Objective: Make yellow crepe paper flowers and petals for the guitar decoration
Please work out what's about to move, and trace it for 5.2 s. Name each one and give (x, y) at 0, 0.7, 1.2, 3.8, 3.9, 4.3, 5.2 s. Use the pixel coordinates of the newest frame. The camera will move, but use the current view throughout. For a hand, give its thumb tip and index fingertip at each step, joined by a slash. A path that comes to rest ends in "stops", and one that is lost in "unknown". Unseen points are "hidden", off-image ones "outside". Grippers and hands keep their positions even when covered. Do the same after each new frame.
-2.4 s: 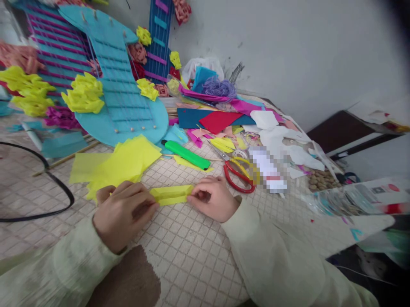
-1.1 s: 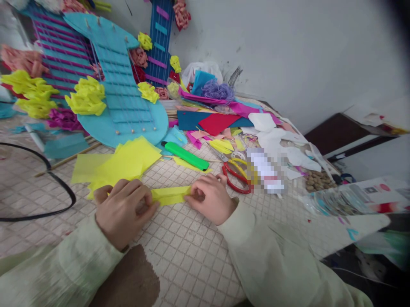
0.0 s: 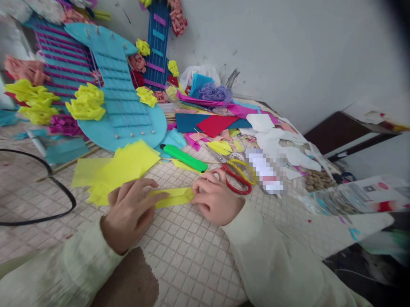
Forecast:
folded yellow crepe paper strip: (173, 197) (170, 193) (167, 199) (171, 189) (170, 192) (169, 204) (160, 213)
left hand: (150, 203)/(166, 198) (157, 197)/(166, 190) (161, 201)/(165, 199) unknown
right hand: (200, 198)/(194, 207) (183, 192)/(180, 189) (179, 201)/(177, 197) (187, 194)/(183, 184) (184, 201)/(180, 188) (183, 181)/(180, 168) (190, 166)/(189, 169)

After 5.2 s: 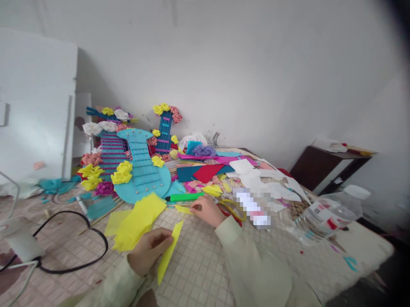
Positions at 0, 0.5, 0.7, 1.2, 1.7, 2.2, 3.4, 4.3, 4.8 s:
folded yellow crepe paper strip: (169, 251) (170, 249) (165, 239) (167, 234) (167, 237) (170, 238) (175, 222) (179, 225) (187, 218)
folded yellow crepe paper petal strip: (184, 209) (185, 213) (185, 214) (174, 232) (172, 236) (171, 238) (176, 221) (179, 224) (187, 217)
left hand: (175, 238)/(175, 242) (175, 236)/(173, 237) (169, 227)/(167, 228) (166, 226)/(165, 225) (168, 229)/(166, 226) (171, 231)/(168, 229) (170, 236)/(170, 232) (173, 233)/(174, 231) (180, 224)/(180, 226)
right hand: (190, 210)/(190, 212) (189, 216)/(190, 214) (183, 217)/(183, 212) (174, 227)/(174, 226) (170, 232)/(172, 230) (169, 234)/(172, 232) (176, 225)/(178, 216) (192, 202)/(190, 199) (202, 199)/(197, 190)

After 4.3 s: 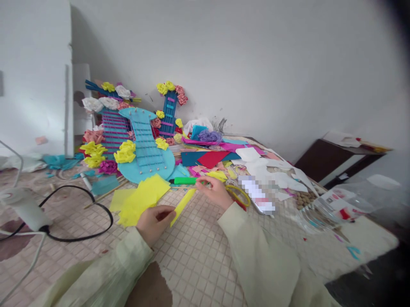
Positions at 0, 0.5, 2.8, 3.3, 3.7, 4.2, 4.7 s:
folded yellow crepe paper strip: (183, 206) (191, 200) (185, 201) stops
folded yellow crepe paper petal strip: (183, 205) (192, 199) (185, 201) stops
yellow crepe paper sheet: (119, 200) (119, 200) (121, 195) (123, 197) (137, 185) (170, 205) (168, 218)
left hand: (177, 213)/(178, 211) (184, 206)/(184, 207) (128, 187)/(131, 186) (118, 191)/(117, 187) (122, 184)/(125, 176) (154, 204)/(156, 195) (170, 225)/(169, 215)
right hand: (197, 185)/(194, 182) (206, 183)/(201, 174) unknown

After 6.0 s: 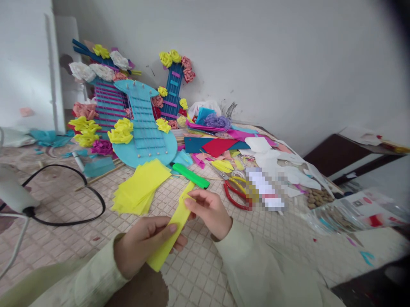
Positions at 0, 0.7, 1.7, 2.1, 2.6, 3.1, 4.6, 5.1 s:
yellow crepe paper sheet: (170, 233) (174, 227) (165, 245) (165, 249) (165, 244) (168, 247) (179, 220) (177, 218)
left hand: (183, 227)/(185, 244) (183, 228)/(185, 242) (182, 228)/(178, 230) (176, 225)/(180, 222) (171, 220)/(177, 214) (172, 219)/(177, 215) (181, 228)/(185, 234) (179, 228)/(182, 234)
right hand: (184, 202)/(185, 199) (187, 198)/(188, 198) (177, 214)/(180, 209) (177, 214)/(179, 211) (179, 209)/(182, 216) (179, 208)/(181, 212) (185, 200)/(187, 206) (183, 203)/(184, 212)

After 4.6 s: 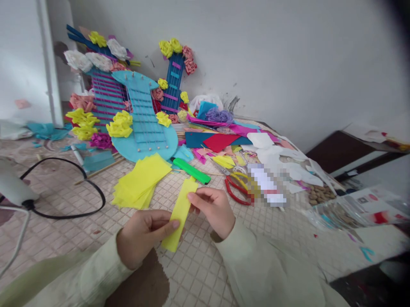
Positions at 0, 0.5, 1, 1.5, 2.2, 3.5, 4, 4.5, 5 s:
yellow crepe paper sheet: (179, 215) (178, 213) (176, 212) (176, 210) (174, 206) (163, 215) (156, 219) (152, 223) (149, 223)
left hand: (182, 223)/(185, 229) (180, 223)/(183, 229) (178, 223)/(181, 230) (177, 218)/(176, 230) (181, 222)/(181, 218) (175, 209)/(174, 219) (167, 200)/(163, 206) (157, 190)/(155, 192) (150, 187)/(150, 188)
right hand: (186, 194)/(188, 201) (184, 197)/(185, 207) (180, 204)/(182, 210) (177, 211)/(179, 214) (174, 212)/(177, 219) (166, 239)/(171, 240) (162, 253)/(168, 251) (159, 264)/(164, 259) (159, 261)/(165, 257)

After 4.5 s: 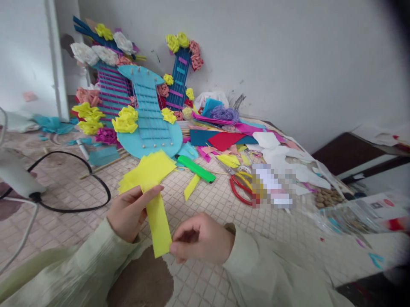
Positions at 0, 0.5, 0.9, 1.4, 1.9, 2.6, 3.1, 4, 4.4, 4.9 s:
yellow crepe paper sheet: (158, 220) (155, 220) (154, 222) (146, 221) (179, 253) (182, 244) (183, 243) (194, 265) (184, 242) (185, 241)
left hand: (163, 187)/(161, 189) (156, 183)/(155, 185) (152, 182)/(150, 185) (143, 178)/(141, 181) (178, 207)/(183, 205) (176, 205)/(176, 215) (176, 203)/(174, 214) (183, 225)/(181, 226) (182, 211)/(179, 211) (182, 212)/(180, 212)
right hand: (165, 262)/(169, 256) (165, 258)/(170, 255) (166, 258)/(171, 256) (171, 257)/(172, 258) (175, 227)/(183, 236) (179, 218)/(187, 229) (180, 216)/(187, 227) (184, 234)/(173, 248) (181, 219)/(182, 218) (181, 216)/(182, 214)

